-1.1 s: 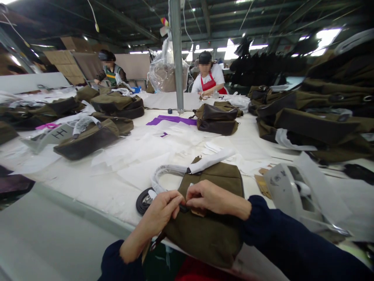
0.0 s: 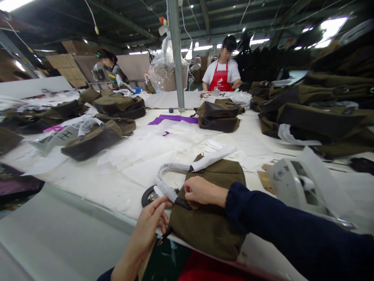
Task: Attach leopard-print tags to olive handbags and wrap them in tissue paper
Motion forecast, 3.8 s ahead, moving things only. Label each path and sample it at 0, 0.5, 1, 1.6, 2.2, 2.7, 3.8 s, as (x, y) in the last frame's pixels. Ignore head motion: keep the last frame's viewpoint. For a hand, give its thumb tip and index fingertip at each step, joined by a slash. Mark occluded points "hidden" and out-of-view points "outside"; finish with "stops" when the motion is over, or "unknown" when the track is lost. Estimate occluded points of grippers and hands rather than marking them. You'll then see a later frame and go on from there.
left hand: (169, 204)/(170, 200) (177, 197)/(178, 194) (177, 202)/(180, 206) (189, 200)/(188, 205) (186, 198)/(185, 198) (184, 197)/(185, 199) (186, 198)/(185, 205)
right hand: (190, 197)/(190, 198) (189, 196)/(187, 195) (187, 196)/(187, 194) (192, 198)/(200, 198) (190, 195)/(193, 196) (190, 198)/(189, 198) (187, 199)/(191, 201)

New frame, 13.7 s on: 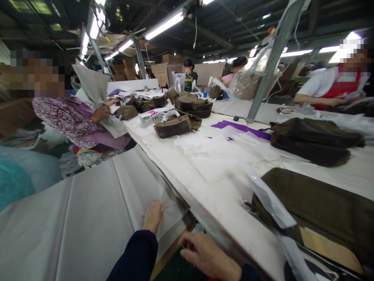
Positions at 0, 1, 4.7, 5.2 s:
large grey tissue paper sheet: (99, 219) (102, 211) (127, 253) (133, 238)
left hand: (162, 209)/(160, 207) (163, 206)/(162, 205) (123, 256)/(120, 270) (149, 263)/(157, 251)
right hand: (186, 256)/(179, 252) (188, 272)/(182, 265) (166, 238)/(167, 235) (151, 278)/(148, 250)

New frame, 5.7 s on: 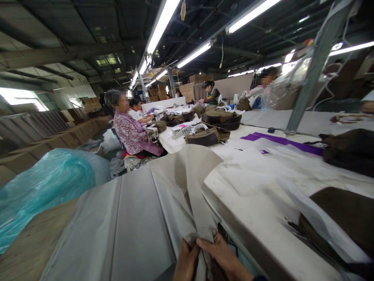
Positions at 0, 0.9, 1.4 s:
large grey tissue paper sheet: (196, 215) (233, 205) (231, 203)
large grey tissue paper sheet: (129, 226) (138, 220) (138, 220)
left hand: (201, 240)/(199, 232) (193, 213)/(190, 211) (197, 214)/(193, 209)
right hand: (201, 237)/(200, 232) (242, 207)/(241, 202) (242, 209)/(241, 204)

